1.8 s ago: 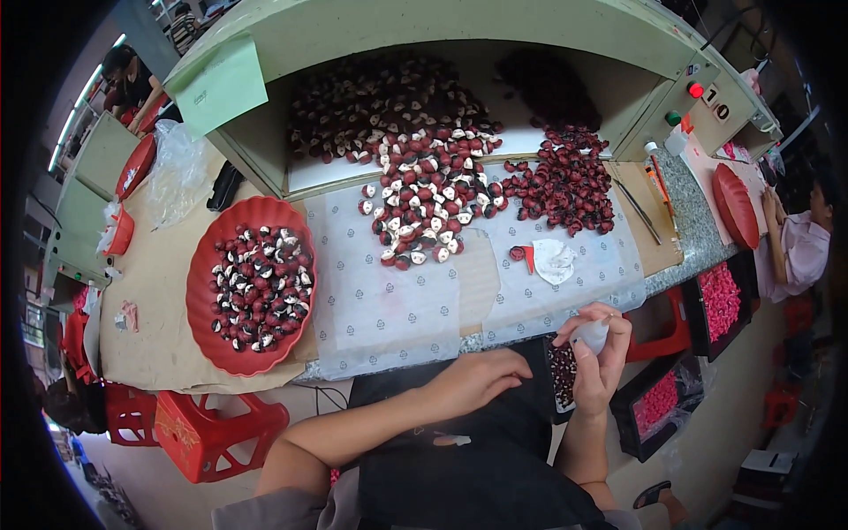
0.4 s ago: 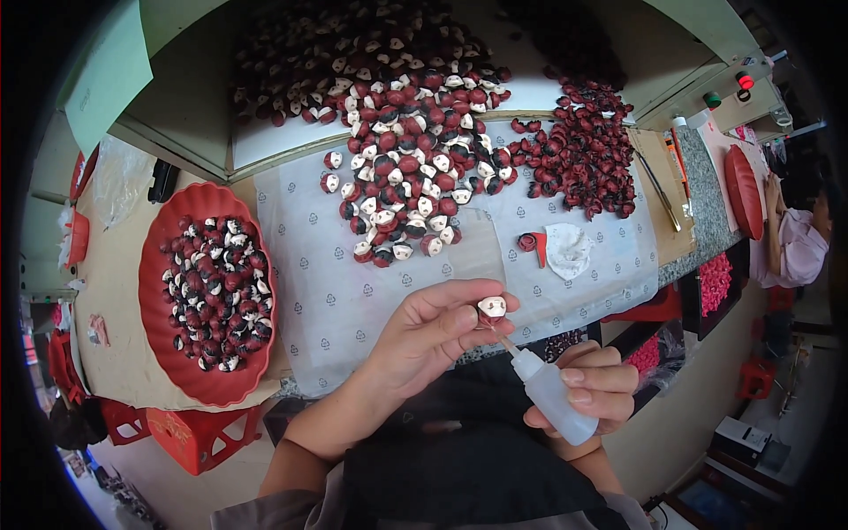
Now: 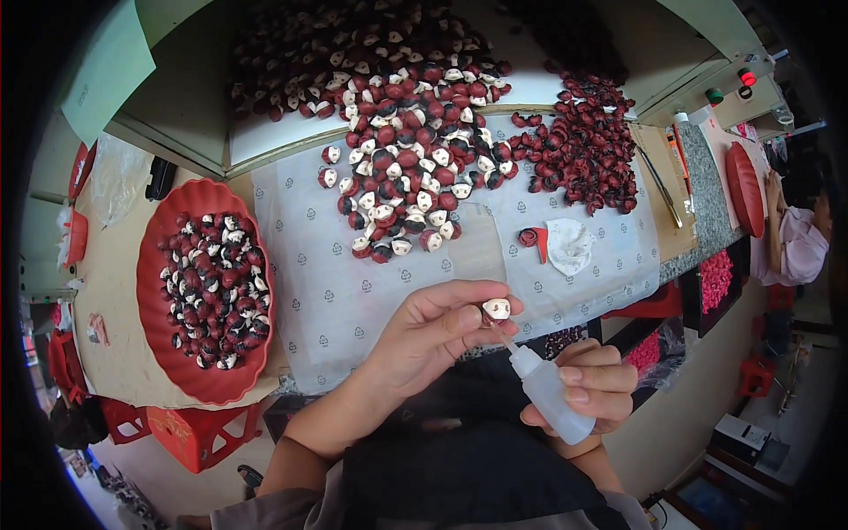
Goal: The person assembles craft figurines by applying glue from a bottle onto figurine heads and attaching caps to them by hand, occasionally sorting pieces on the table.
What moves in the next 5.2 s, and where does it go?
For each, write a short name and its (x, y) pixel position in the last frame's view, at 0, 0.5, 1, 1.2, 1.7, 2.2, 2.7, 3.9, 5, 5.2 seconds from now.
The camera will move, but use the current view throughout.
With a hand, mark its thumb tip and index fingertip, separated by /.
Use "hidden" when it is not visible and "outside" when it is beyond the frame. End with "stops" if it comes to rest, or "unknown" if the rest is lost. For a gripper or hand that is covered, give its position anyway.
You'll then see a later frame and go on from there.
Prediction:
translucent glue bottle: (551, 395) (554, 398) (563, 385) (608, 313) (610, 221) (627, 234) (486, 342) (563, 319) (565, 314) (558, 311)
white-faced figurine head: (496, 311) (487, 307) (479, 296) (431, 266) (432, 267) (439, 262) (456, 241) (489, 278) (494, 300) (491, 303)
dark red figurine cap: hidden hidden hidden hidden hidden hidden hidden (503, 283) (500, 305) (495, 306)
left hand: (468, 314)/(499, 286) (461, 311)/(493, 282) (450, 301)/(479, 271) (409, 277)/(436, 243) (403, 276)/(427, 243) (411, 272)/(433, 239) (434, 257)/(453, 218) (465, 284)/(493, 256) (483, 317)/(487, 287) (481, 315)/(486, 287)
right hand: (508, 420)/(568, 397) (511, 424)/(570, 399) (523, 401)/(584, 380) (586, 309)/(620, 295) (594, 213)/(608, 206) (602, 223)/(612, 219) (442, 329)/(451, 312) (500, 300)/(518, 280) (506, 311)/(514, 296) (502, 311)/(507, 299)

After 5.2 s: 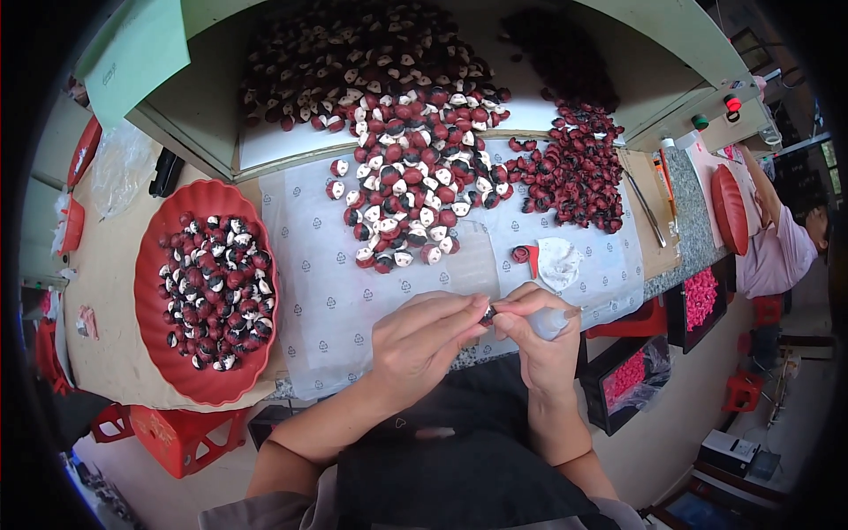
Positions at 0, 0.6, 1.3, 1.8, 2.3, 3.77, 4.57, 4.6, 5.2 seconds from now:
translucent glue bottle: (549, 322) (510, 361) (551, 293) (518, 300) (586, 270) (609, 353) (539, 392) stops
dark red hollow figurine piece: (519, 254) (519, 254) (525, 264) (463, 274) hidden (242, 151) stops
white-faced figurine head: (384, 262) (384, 262) (384, 262) (384, 262) (384, 262) (470, 292) (484, 314) (484, 314) (477, 308)
left hand: (476, 325)/(482, 299) (472, 335)/(482, 303) (359, 344)/(352, 295) (463, 281)/(464, 255) (233, 153)/(241, 141) (447, 301)/(474, 270) (454, 310)/(495, 293) (454, 309)/(495, 293) (447, 306)/(488, 289)
right hand: (496, 322)/(501, 311) (476, 333)/(492, 310) (522, 276)/(527, 251) (498, 284)/(505, 257) (571, 258)/(577, 240) (605, 386)/(625, 338) (496, 419)/(558, 391) stops

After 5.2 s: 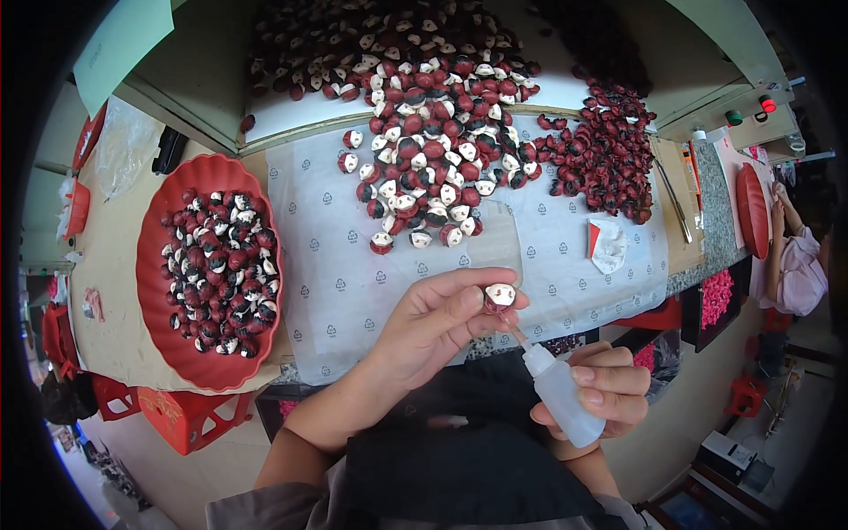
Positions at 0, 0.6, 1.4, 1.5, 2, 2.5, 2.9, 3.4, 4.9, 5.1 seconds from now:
translucent glue bottle: (563, 395) (563, 388) (670, 266) (673, 253) (656, 258) (484, 361) (498, 361) (555, 335) (569, 308) (571, 312)
white-faced figurine head: (500, 298) (495, 295) (460, 278) (463, 279) (472, 260) (469, 231) (483, 248) (506, 273) (503, 294) (505, 299)
dark red figurine cap: hidden hidden hidden hidden (632, 232) (602, 244) (569, 258) (513, 280) (508, 297) (509, 302)
left hand: (467, 294)/(511, 277) (467, 295)/(503, 270) (429, 275)/(465, 253) (430, 275)/(466, 253) (449, 260)/(476, 232) (443, 243)/(471, 212) (453, 254)/(484, 228) (480, 274)/(509, 253) (491, 308)/(499, 279) (492, 312)/(501, 283)
right hand: (515, 418)/(581, 394) (516, 408)/(583, 389) (654, 260)/(676, 255) (655, 239)/(672, 233) (632, 242)/(639, 241) (448, 346)/(449, 320) (459, 348)/(457, 329) (511, 296)/(524, 276) (513, 304)/(519, 291) (514, 307)/(519, 294)

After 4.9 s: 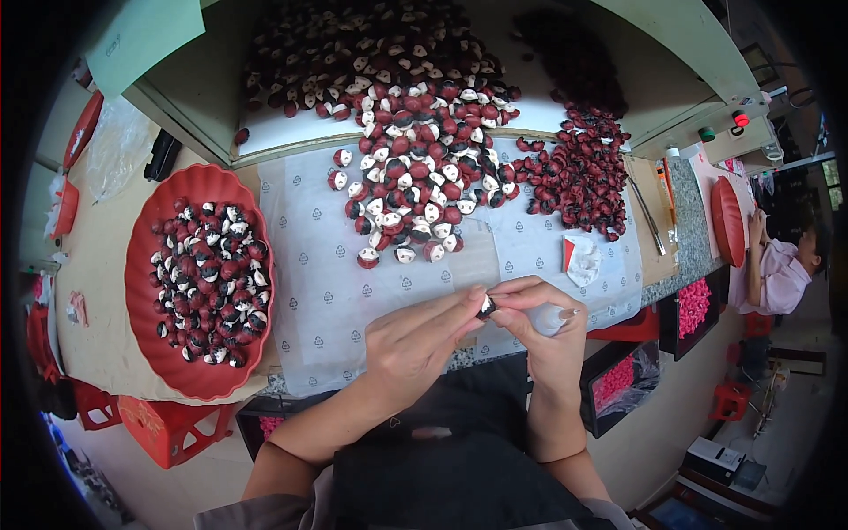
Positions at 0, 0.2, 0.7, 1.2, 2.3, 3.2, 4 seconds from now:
translucent glue bottle: (547, 318) (549, 321) (519, 353) (540, 328) (623, 351) (544, 390) (544, 392)
white-faced figurine head: (484, 306) (485, 311) (479, 313) (243, 286) hidden hidden hidden
dark red figurine cap: (489, 309) (489, 313) (484, 310) (248, 281) hidden hidden hidden
white-faced figurine head: (368, 257) (368, 257) (368, 257) (368, 257) (488, 297) (489, 308) (482, 302)
left hand: (473, 320)/(480, 292) (474, 323)/(482, 295) (470, 323)/(477, 284) (273, 296)/(252, 264) (467, 302)/(492, 273) (460, 302)/(495, 283) (454, 297)/(490, 280)
right hand: (494, 316)/(499, 303) (494, 318)/(499, 306) (480, 323)/(506, 303) (492, 316)/(514, 285) (622, 373)/(628, 333) (502, 415)/(564, 387) (503, 414)/(563, 386)

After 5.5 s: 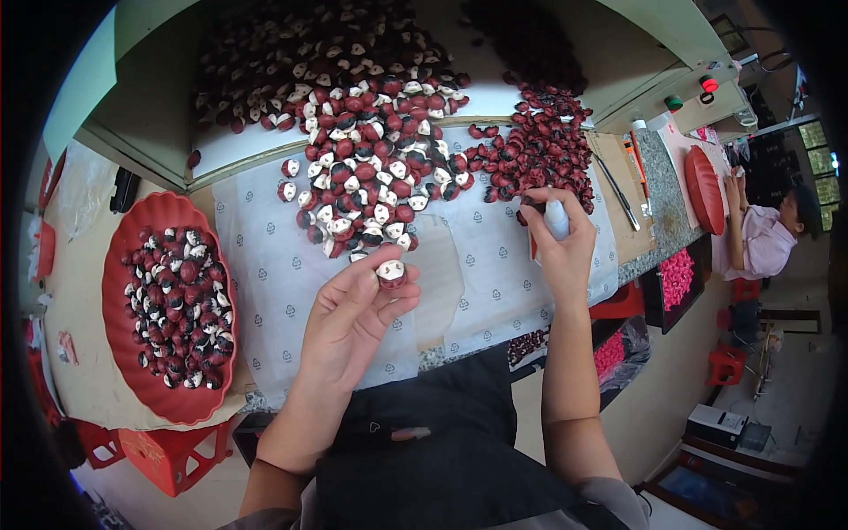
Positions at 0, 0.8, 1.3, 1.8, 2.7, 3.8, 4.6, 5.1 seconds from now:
translucent glue bottle: (556, 219) (519, 300) (536, 293) (503, 331) (526, 317) (454, 268) (520, 314) (590, 340)
white-faced figurine head: (391, 273) (443, 291) (456, 302) (452, 291) (456, 306) (169, 315) hidden hidden
dark red figurine cap: (526, 201) (465, 277) (487, 274) (457, 296) (460, 310) (174, 310) hidden hidden
white-faced figurine head: (408, 241) (408, 241) (408, 241) (408, 241) (408, 241) (408, 241) (418, 287) (431, 281)
left hand: (362, 276)/(393, 248) (416, 287)/(452, 271) (428, 294)/(464, 281) (428, 289)/(462, 279) (439, 321)/(445, 287) (187, 318)/(169, 286) (421, 300)/(424, 262) (403, 287)/(432, 259)
right hand: (526, 216)/(535, 202) (463, 290)/(473, 269) (478, 293)/(488, 268) (453, 315)/(460, 287) (465, 317)/(472, 301) (431, 265)/(434, 241) (501, 328)/(519, 287) (584, 355)/(601, 316)

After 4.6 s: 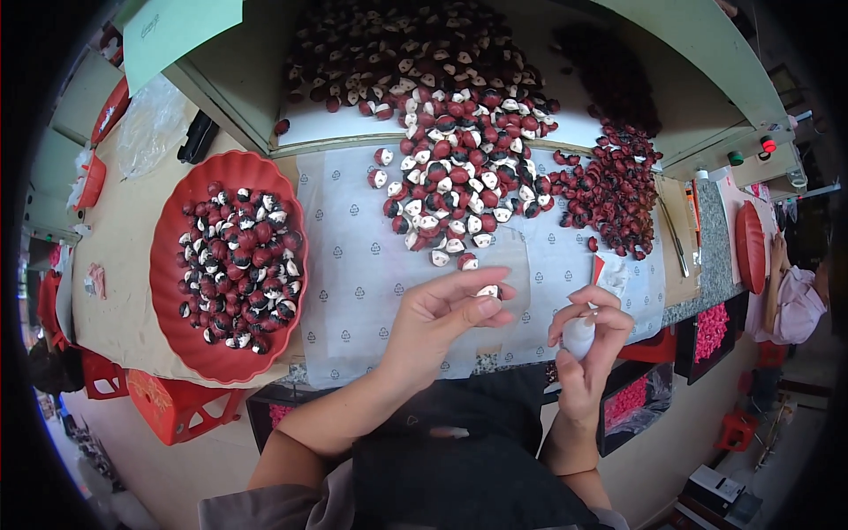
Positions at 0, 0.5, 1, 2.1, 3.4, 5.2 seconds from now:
translucent glue bottle: (578, 335) (636, 369) (582, 409) (556, 402) (623, 297) (551, 353)
white-faced figurine head: (488, 294) (503, 291) (508, 305) (514, 317) (458, 273) (517, 293)
left hand: (492, 307)/(500, 271) (481, 291)/(508, 270) (484, 298)/(519, 287) (493, 310)/(522, 298) (436, 273)/(468, 256) (498, 294)/(525, 277)
right hand: (557, 346)/(582, 310) (630, 380)/(648, 349) (540, 434)/(603, 409) (511, 417)/(571, 399) (603, 294)/(622, 282) (521, 315)/(534, 294)

